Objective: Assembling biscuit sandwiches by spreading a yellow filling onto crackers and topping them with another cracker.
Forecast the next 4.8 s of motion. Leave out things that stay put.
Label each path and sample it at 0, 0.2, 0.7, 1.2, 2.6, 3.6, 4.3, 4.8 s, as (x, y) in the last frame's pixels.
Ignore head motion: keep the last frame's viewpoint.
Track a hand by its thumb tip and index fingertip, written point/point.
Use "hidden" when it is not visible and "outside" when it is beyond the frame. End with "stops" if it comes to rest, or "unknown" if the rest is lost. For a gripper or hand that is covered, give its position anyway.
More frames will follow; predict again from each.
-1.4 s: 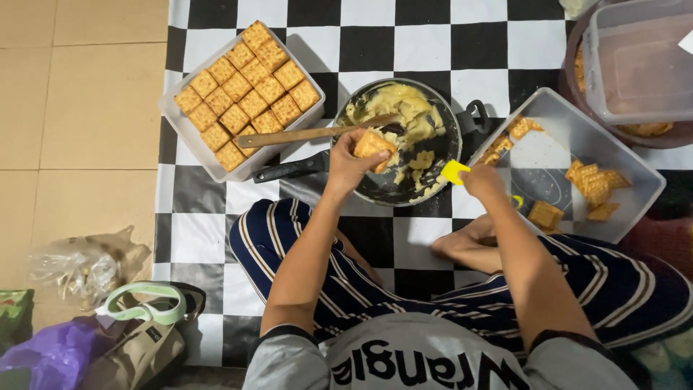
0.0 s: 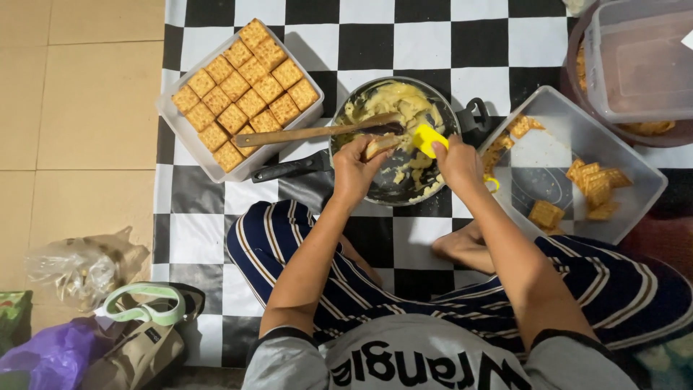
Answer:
yellow silicone spatula: (439, 148) (448, 166) (428, 145) (445, 156) (442, 150) (436, 152) (422, 144) (418, 147)
right hand: (436, 143)/(448, 150) (449, 163)/(454, 171) (412, 146)/(433, 145) (443, 152)/(452, 159) (438, 147)/(451, 156) (431, 149)/(445, 158) (410, 144)/(428, 150) (406, 147)/(426, 154)

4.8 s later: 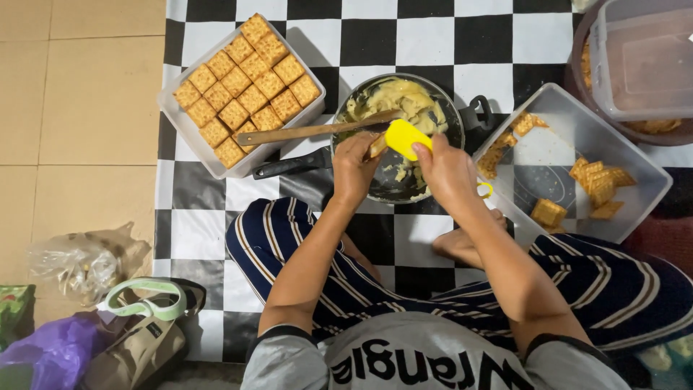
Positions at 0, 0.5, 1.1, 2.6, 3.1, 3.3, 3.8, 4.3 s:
square cracker sandwich: (377, 146) (372, 140) (375, 149) (378, 148) (392, 145) (370, 137) (375, 146) (379, 150)
yellow silicone spatula: (420, 146) (459, 174) (413, 151) (417, 147) (447, 154) (455, 172) (452, 135) (427, 148)
left hand: (386, 148)/(380, 135) (385, 149)/(370, 131) (387, 150)/(382, 134) (391, 151)/(382, 136) (395, 152)/(383, 133) (366, 137)/(365, 129) (391, 155)/(376, 131) (390, 154)/(382, 139)
right hand: (408, 147)/(428, 154) (463, 172)/(469, 178) (403, 152)/(425, 152) (408, 146)/(429, 146) (447, 151)/(458, 158) (455, 171)/(462, 178) (443, 140)/(456, 153) (420, 142)/(436, 162)

